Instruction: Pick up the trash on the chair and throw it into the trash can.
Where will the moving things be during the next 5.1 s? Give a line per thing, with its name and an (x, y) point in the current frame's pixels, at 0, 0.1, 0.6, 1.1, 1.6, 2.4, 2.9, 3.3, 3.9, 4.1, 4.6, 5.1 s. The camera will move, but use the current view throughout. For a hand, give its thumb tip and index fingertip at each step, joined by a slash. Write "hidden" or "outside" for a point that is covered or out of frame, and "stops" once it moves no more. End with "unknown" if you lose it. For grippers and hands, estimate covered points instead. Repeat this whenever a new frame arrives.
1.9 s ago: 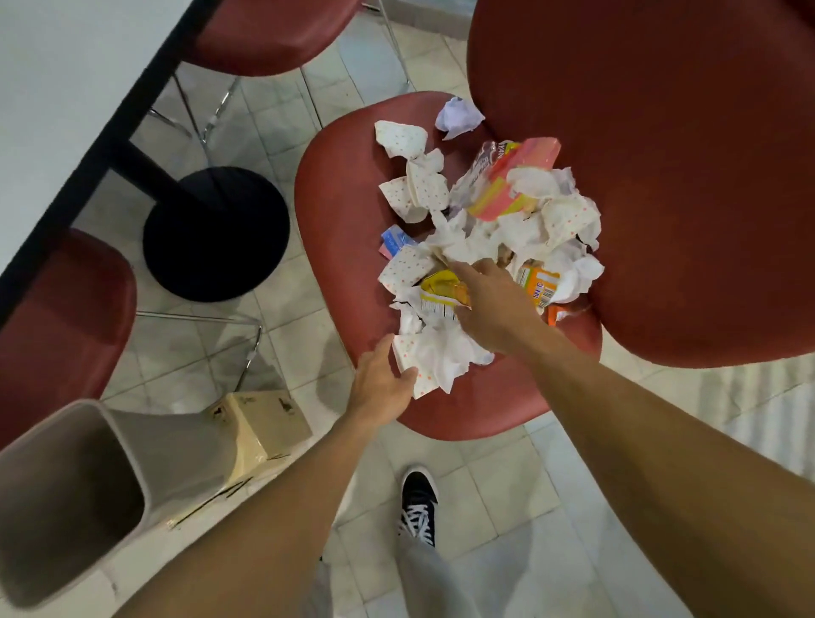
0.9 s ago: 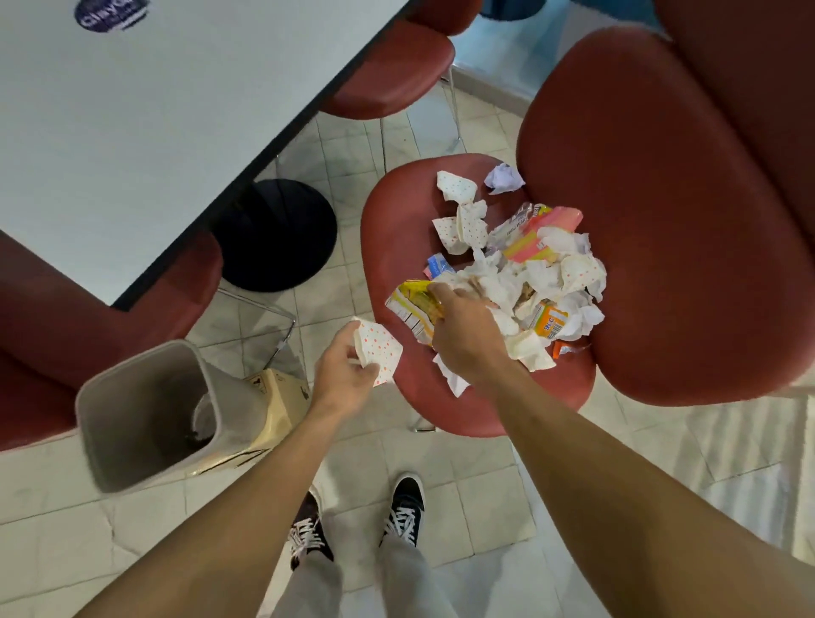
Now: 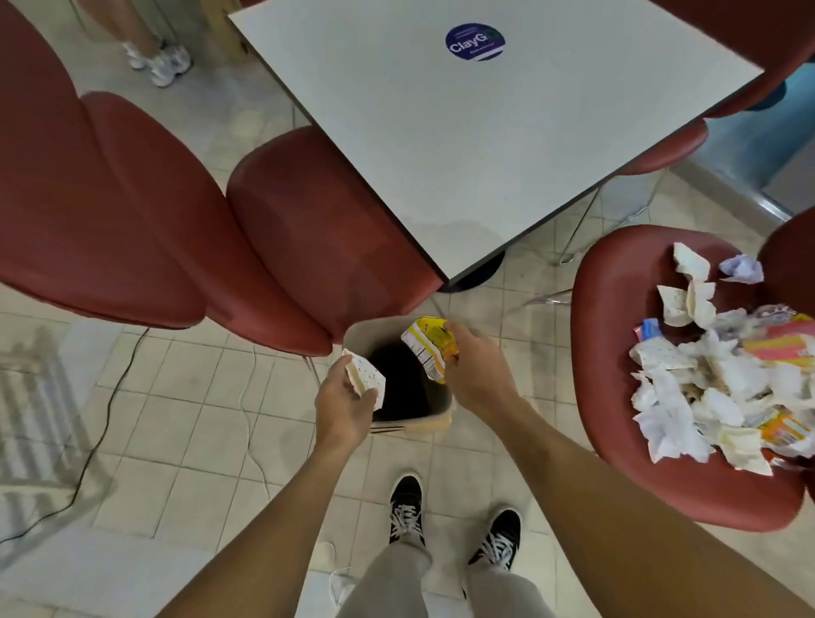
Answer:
yellow snack wrapper: (430, 344) (421, 352) (431, 383) (431, 383) (431, 383) (431, 383) (431, 383) (431, 383) hidden hidden hidden hidden
small white tissue: hidden hidden hidden hidden (679, 433) (642, 417) (556, 379) (423, 361) (389, 371) (389, 371) (389, 371) hidden
cream paper piece: (744, 449) (744, 449) (744, 449) (744, 449) (744, 449) (739, 427) (649, 375) (482, 352) (422, 383) hidden hidden hidden
left hand: (371, 392)/(354, 358) (372, 392)/(354, 358) (442, 383)/(430, 351) (616, 422)/(606, 390) (678, 459)/(663, 413) (669, 421)/(666, 427) (585, 381)/(591, 387) (432, 361)/(433, 366) (402, 368)/(394, 367) (440, 371)/(433, 366) (588, 398)/(586, 386) (654, 428)/(646, 401)
right hand: (453, 355)/(445, 321) (438, 354)/(435, 320) (501, 367)/(506, 331) (698, 430)/(696, 404) (751, 465)/(754, 429) (776, 435)/(764, 426) (681, 372)/(670, 370) (499, 339)/(494, 335) (456, 362)/(449, 336) (502, 367)/(498, 341) (664, 414)/(658, 390) (676, 455)/(678, 415)

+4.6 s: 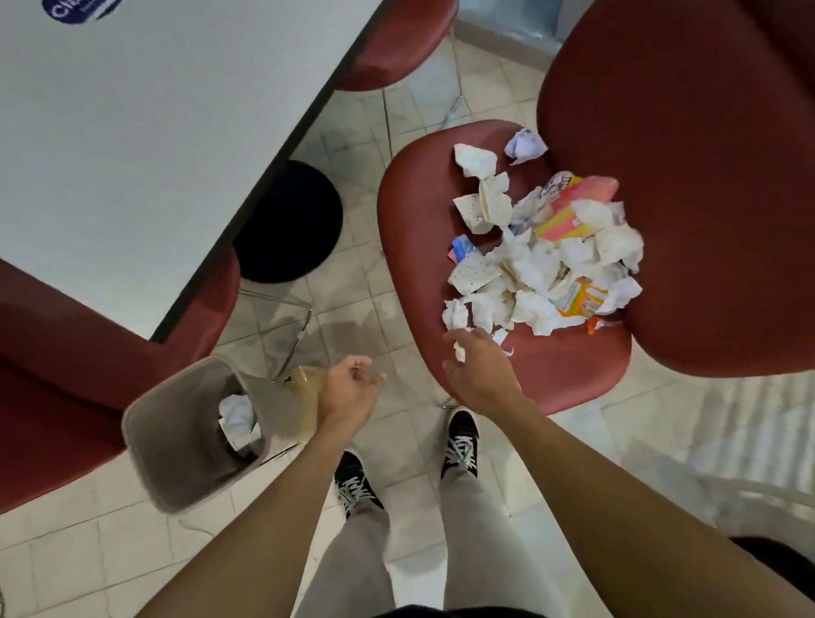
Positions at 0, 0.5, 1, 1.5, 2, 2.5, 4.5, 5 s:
long white tissue: (489, 310) (489, 310) (483, 324) (475, 330) (365, 347) (172, 424) hidden hidden
crumpled printed white paper: (486, 352) (486, 352) (493, 355) (511, 349) (425, 330) (260, 380) hidden hidden
small white tissue wad: (455, 313) (455, 313) (455, 313) (448, 320) (399, 331) (385, 371) (385, 371) (385, 360)
dotted paper piece: (472, 271) (472, 271) (472, 271) (472, 271) (472, 271) (472, 271) (472, 271) (452, 279)
left hand: (384, 375)/(376, 366) (476, 358)/(465, 331) (466, 357)/(469, 352) (455, 360)/(463, 355) (359, 365)/(368, 356) (188, 441)/(189, 430) (385, 375)/(388, 361) unknown
right hand: (451, 361)/(445, 335) (505, 371)/(499, 330) (498, 360)/(490, 346) (533, 354)/(519, 351) (439, 336)/(434, 335) (281, 381)/(269, 382) (450, 308)/(443, 289) unknown

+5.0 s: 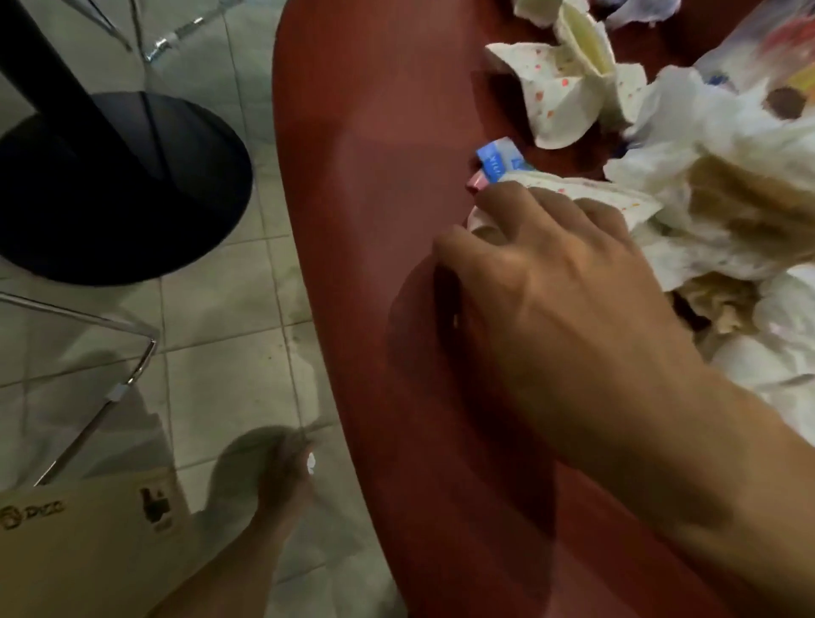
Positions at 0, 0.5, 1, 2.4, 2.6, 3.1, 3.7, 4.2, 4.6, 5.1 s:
small white tissue wad: (282, 457) (280, 431) hidden hidden hidden hidden hidden hidden hidden hidden
white tissue scrap: hidden hidden (680, 287) (680, 287) (680, 287) (725, 219) (705, 253) hidden hidden hidden

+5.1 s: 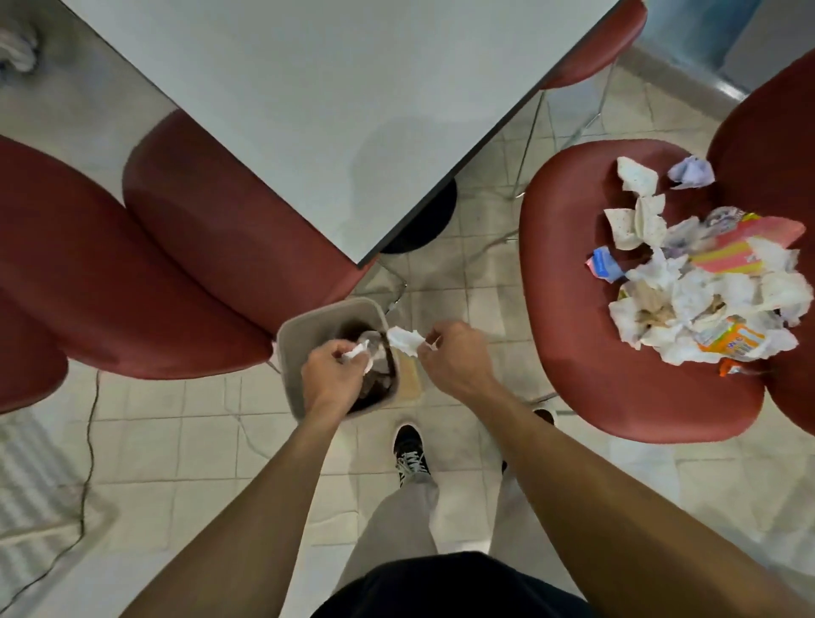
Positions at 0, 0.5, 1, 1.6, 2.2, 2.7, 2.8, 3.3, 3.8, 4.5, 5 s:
white tissue scrap: (358, 353) (331, 352) hidden hidden hidden hidden hidden hidden hidden hidden hidden
crumpled white tissue: (406, 339) (361, 348) hidden hidden hidden hidden hidden hidden hidden hidden hidden
brown napkin piece: (651, 301) (651, 301) (651, 301) (651, 301) (652, 306) (657, 304) (641, 304) (473, 322) (316, 374) hidden hidden
crumpled white tissue: hidden hidden hidden (706, 291) (693, 295) (729, 289) (716, 290) (536, 301) (359, 356) hidden hidden
left hand: (367, 350)/(361, 351) (339, 356)/(327, 349) (477, 337)/(471, 326) (662, 316)/(651, 294) (660, 309)/(663, 304) (645, 310)/(646, 301) (629, 312)/(629, 303) (449, 338)/(449, 333) (308, 390)/(304, 391) (417, 350)/(410, 340) (625, 315)/(620, 298)
right hand: (425, 345)/(425, 346) (390, 347)/(392, 335) (546, 337)/(544, 324) (695, 318)/(712, 294) (698, 308)/(694, 293) (728, 303)/(724, 286) (717, 305)/(712, 288) (551, 325)/(546, 301) (379, 362)/(373, 341) (515, 354)/(515, 324) (696, 337)/(698, 315)

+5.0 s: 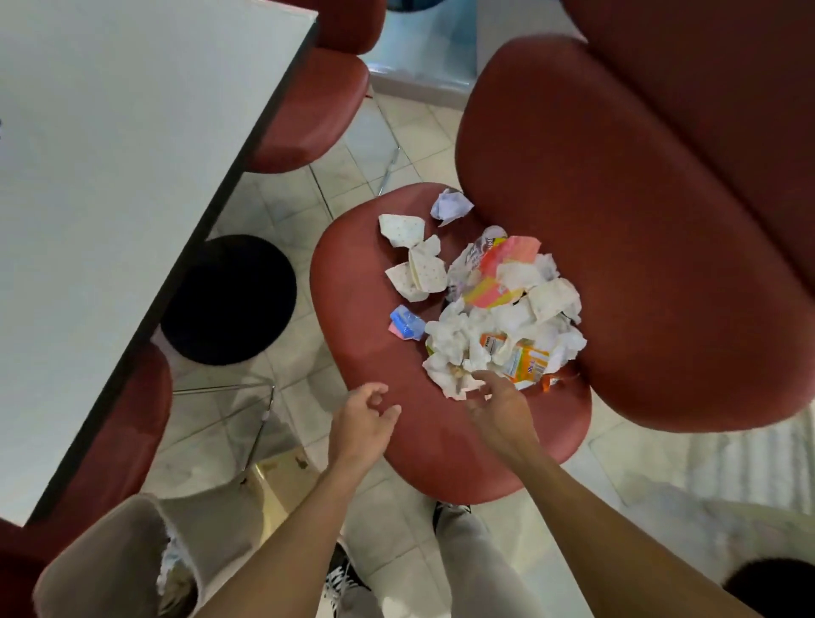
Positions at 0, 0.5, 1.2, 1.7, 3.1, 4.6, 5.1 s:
twisted white tissue: (442, 370) (456, 335) (427, 361) (266, 515) hidden hidden hidden
white tissue strip: hidden (478, 349) (464, 353) (310, 464) hidden hidden hidden
crumpled white tissue: hidden hidden hidden (429, 354) (429, 354) (447, 330) (362, 379)
long white tissue: hidden hidden hidden hidden hidden (495, 317) (419, 368)
left hand: (400, 406)/(391, 388) (448, 347)/(450, 320) (403, 364)/(414, 356) (244, 525)/(258, 507) (237, 505)/(244, 470) (436, 328)/(425, 334) (358, 372)/(360, 368)
right hand: (470, 402)/(470, 374) (480, 361)/(479, 331) (474, 365)/(471, 346) (324, 493)/(322, 464) (340, 455)/(344, 414) (511, 337)/(505, 325) (442, 372)/(432, 357)

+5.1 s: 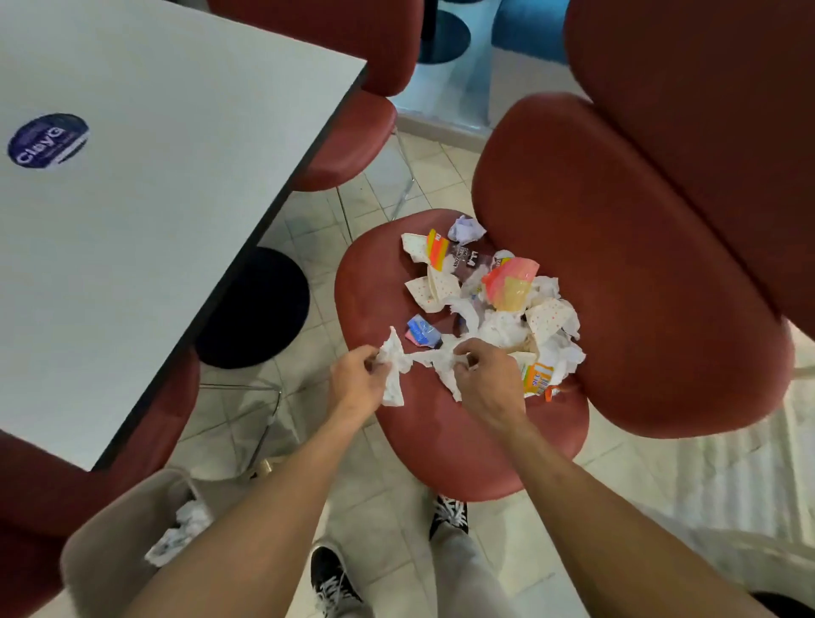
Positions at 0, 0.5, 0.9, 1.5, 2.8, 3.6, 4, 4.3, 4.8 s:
crumpled white tissue: (392, 366) (253, 454) (94, 582) outside hidden hidden hidden hidden hidden
long white tissue: (442, 361) (342, 409) (207, 495) (95, 563) hidden hidden hidden hidden hidden
small white tissue: hidden hidden hidden hidden (447, 352) (470, 351) (465, 346) (419, 359) (254, 460)
brown-stained tissue scrap: hidden hidden hidden hidden hidden (477, 374) (480, 369) (451, 370) (329, 425)
left hand: (386, 363)/(387, 360) (253, 440)/(255, 444) (107, 561)/(111, 559) outside (373, 416)/(362, 385) (467, 365)/(470, 358) (455, 358)/(457, 354) (415, 369)/(419, 365) (268, 464)/(273, 458)
right hand: (462, 364)/(453, 351) (331, 438)/(321, 425) (187, 529)/(180, 516) (78, 617)/(67, 612) (431, 395)/(432, 371) (481, 375)/(476, 372) (489, 368)/(478, 369) (459, 374)/(446, 372) (325, 440)/(314, 440)

